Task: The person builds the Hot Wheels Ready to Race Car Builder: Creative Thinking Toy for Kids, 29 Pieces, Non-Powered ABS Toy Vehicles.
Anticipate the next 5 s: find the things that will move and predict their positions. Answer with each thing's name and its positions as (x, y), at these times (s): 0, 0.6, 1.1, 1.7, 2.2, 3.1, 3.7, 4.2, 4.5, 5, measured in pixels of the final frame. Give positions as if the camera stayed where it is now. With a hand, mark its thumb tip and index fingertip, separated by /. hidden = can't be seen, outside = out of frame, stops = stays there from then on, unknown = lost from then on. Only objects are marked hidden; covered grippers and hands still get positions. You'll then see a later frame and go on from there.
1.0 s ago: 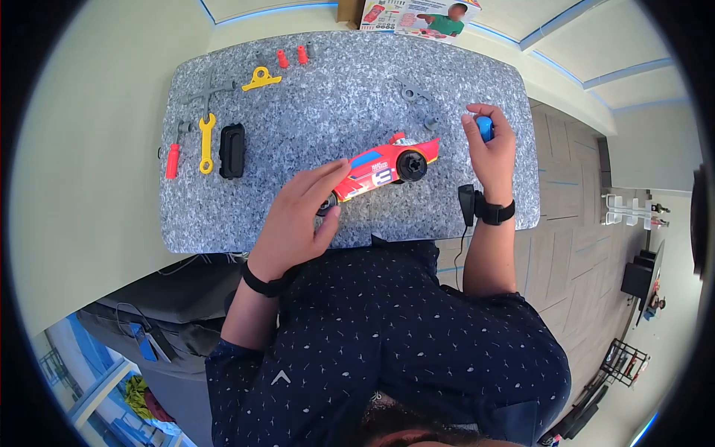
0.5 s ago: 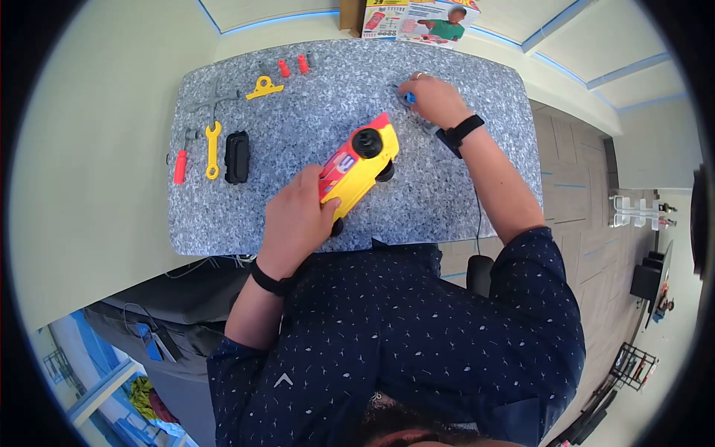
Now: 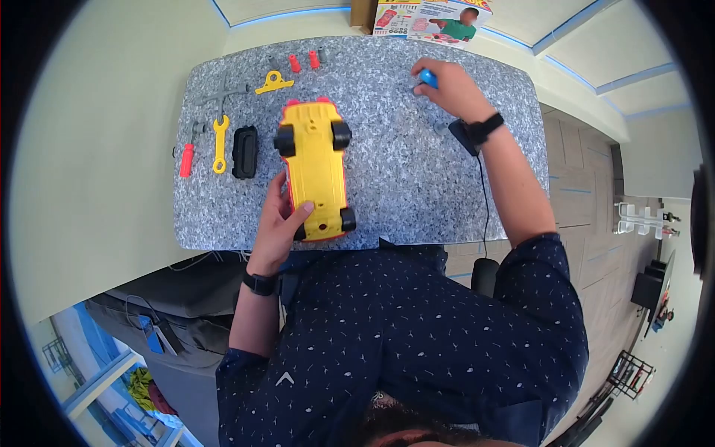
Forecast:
red and yellow toy car: (314, 168) (309, 146) (297, 147) (290, 147) (276, 148) (259, 144) (263, 141) (265, 142) (264, 151) (284, 163)
blue-handled toy screwdriver: (428, 78) (395, 177) (439, 161) (389, 191) (402, 194) (363, 179) (368, 189) (367, 191) stops
gray ring-shaped bracket: (389, 125) (351, 187) (344, 189) (336, 185) (329, 186) hidden hidden hidden hidden hidden
gray plastic screw: (438, 127) (438, 127) (438, 127) (354, 196) (329, 179) (310, 175) (317, 177) (318, 177) (318, 182) hidden
left hand: (310, 203)/(294, 171) (329, 180)/(306, 149) (334, 188)/(299, 152) (318, 180)/(287, 154) (310, 181)/(273, 156) (304, 180)/(252, 160) (309, 184)/(258, 161) (310, 186)/(266, 166) (303, 191)/(273, 168) (310, 197)/(300, 178)
right hand: (420, 89)/(415, 72) (361, 187)/(383, 174) (419, 157)/(435, 134) (360, 199)/(352, 186) (389, 169)/(388, 175) (369, 190)/(370, 178) (365, 189)/(371, 166) (363, 191)/(368, 169) (357, 197)/(361, 179) (356, 206)/(357, 190)

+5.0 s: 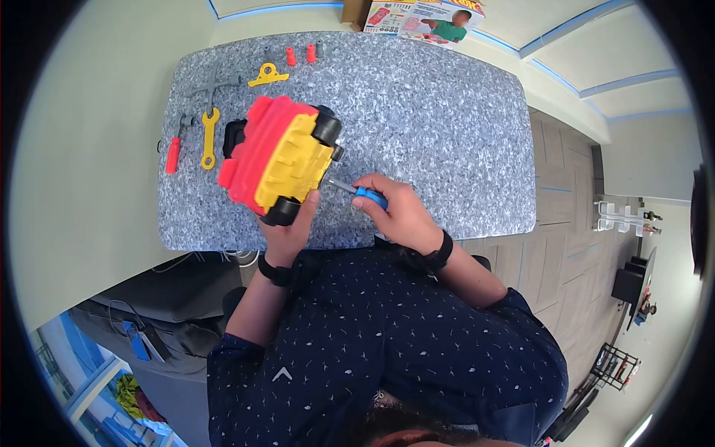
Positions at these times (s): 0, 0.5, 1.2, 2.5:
red and yellow toy car: (279, 159) (351, 161) (371, 111) (369, 113)
blue-handled toy screwdriver: (363, 193) (443, 177) (448, 114) (428, 138)
left hand: (307, 194)/(298, 175) (319, 179)/(321, 154) (353, 132)/(370, 107) (245, 161)/(220, 143)
right hand: (355, 204)/(357, 187) (428, 170)/(412, 161) (431, 111)/(430, 108) (440, 130)/(449, 115)

